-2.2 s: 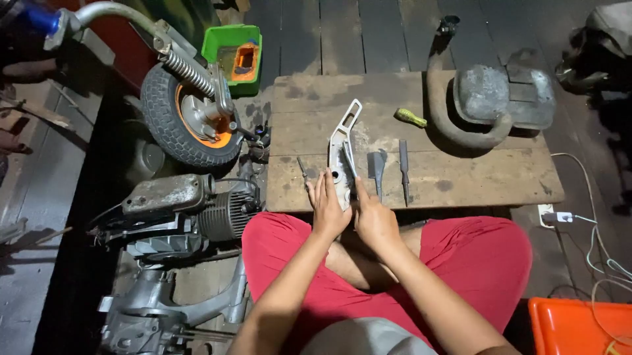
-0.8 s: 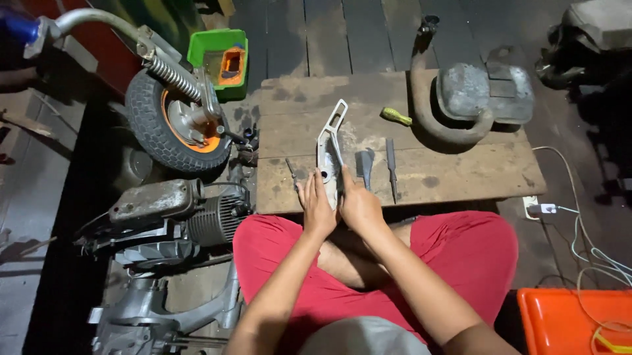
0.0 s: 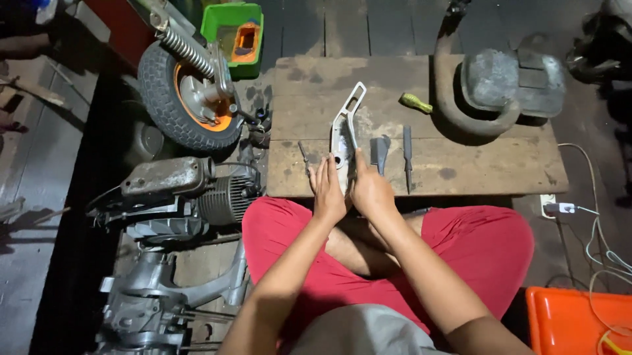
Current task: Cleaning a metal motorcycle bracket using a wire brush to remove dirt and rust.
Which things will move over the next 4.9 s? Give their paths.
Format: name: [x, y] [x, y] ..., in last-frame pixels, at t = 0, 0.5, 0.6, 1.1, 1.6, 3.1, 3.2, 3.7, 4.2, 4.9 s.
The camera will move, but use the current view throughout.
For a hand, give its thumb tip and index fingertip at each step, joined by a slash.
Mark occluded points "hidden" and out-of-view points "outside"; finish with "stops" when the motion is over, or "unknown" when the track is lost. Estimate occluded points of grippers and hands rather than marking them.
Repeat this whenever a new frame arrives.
silver metal bracket: [342, 137] [342, 137] [342, 138] [343, 140] [341, 138] [324, 132] [324, 133] stops
wire brush with red handle: [355, 146] [356, 146] [359, 159] [359, 155] [356, 141] [440, 160] [439, 155] [448, 160] stops
small metal bushing ring: hidden hidden hidden hidden hidden [349, 147] [349, 147] [358, 161] [368, 175] [355, 174]
left hand: [344, 195]/[330, 154] [342, 193]/[330, 154] [347, 194]/[330, 156] [347, 195]/[331, 156] [351, 190]/[328, 156] [337, 179]/[319, 157] [338, 180]/[319, 158] [347, 187]/[331, 165] [372, 183]/[371, 166] [358, 179]/[357, 166]
right hand: [358, 180]/[362, 151] [359, 177]/[361, 151] [365, 192]/[365, 165] [363, 187]/[362, 160] [359, 171]/[359, 145] [440, 175]/[451, 164] [424, 171]/[431, 160] [351, 154]/[352, 146] [374, 179]/[378, 172] [443, 180]/[460, 167]

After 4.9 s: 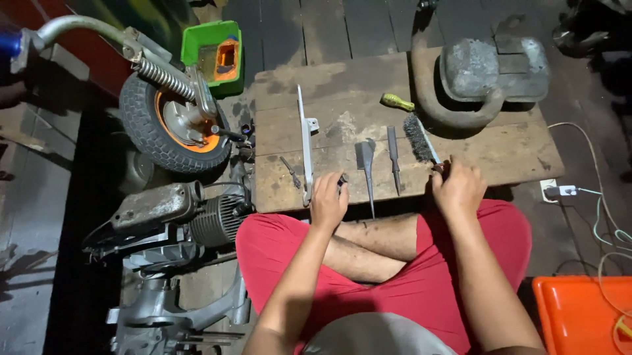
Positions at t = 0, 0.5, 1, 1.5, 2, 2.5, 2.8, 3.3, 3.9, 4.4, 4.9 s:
wire brush with red handle: [433, 155] [410, 170] [370, 185] [372, 183] [369, 176] [373, 177] [369, 178] [369, 175] [367, 178] [370, 177] [372, 175]
left hand: [346, 184]/[343, 171] [351, 185]/[347, 176] [347, 183]/[346, 179] [351, 186]/[348, 180] [350, 188]/[348, 183] stops
right hand: [435, 174]/[451, 159] [405, 193]/[421, 171] [379, 206]/[378, 185] [378, 204]/[377, 182] [372, 199]/[375, 175] [375, 199]/[376, 174] [372, 201]/[374, 176] [373, 198]/[375, 175] [370, 202]/[369, 177] [372, 202]/[373, 180] [375, 199]/[375, 176]

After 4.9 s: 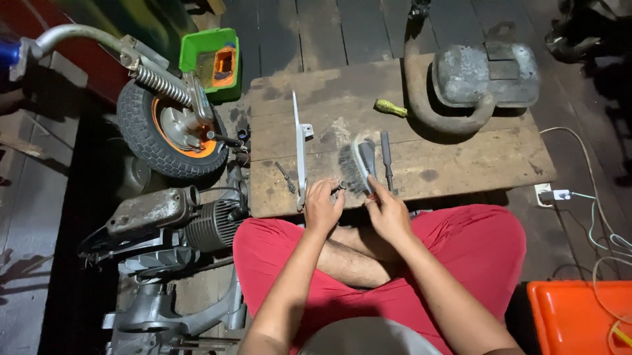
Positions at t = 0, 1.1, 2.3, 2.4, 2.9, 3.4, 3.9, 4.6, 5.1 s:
wire brush with red handle: [363, 178] [358, 183] [362, 181] [360, 184] [359, 184] [359, 185] [360, 187] [414, 161] [393, 167]
small metal bushing ring: [341, 185] [338, 187] [338, 186] [338, 187] [339, 187] [336, 185] [334, 187] [339, 185] [352, 176]
left hand: [341, 191]/[337, 187] [341, 190]/[337, 187] [341, 191]/[338, 187] [340, 190]/[338, 187] [341, 190]/[337, 187] [339, 190]/[335, 186] [337, 189]/[333, 186] [343, 189]/[339, 181] [359, 182]/[348, 175]
right hand: [368, 203]/[368, 180] [366, 207]/[365, 183] [369, 207]/[368, 184] [367, 208]/[366, 186] [368, 209]/[366, 187] [368, 208]/[366, 188] [370, 211]/[366, 189] [406, 177]/[419, 159] [392, 187]/[400, 170]

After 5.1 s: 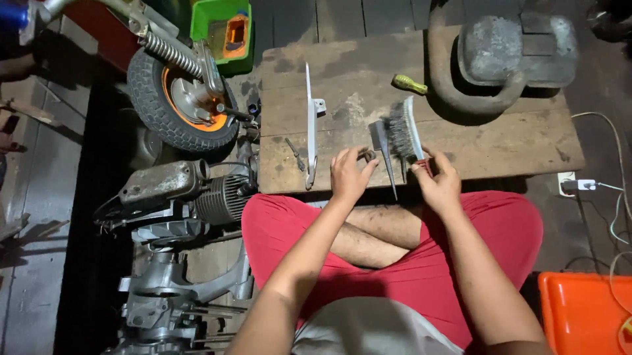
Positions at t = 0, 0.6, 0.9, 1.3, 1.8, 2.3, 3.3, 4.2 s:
wire brush with red handle: [414, 147] [389, 150] [390, 149] [388, 153] [391, 153] [397, 155] [391, 155] [389, 156]
right hand: [411, 168]/[421, 150] [395, 177]/[397, 156] [395, 175]/[398, 153] [393, 177]/[395, 159] [396, 176]/[399, 158] [401, 174]/[407, 159] [398, 178]/[402, 160] [395, 177]/[398, 159]

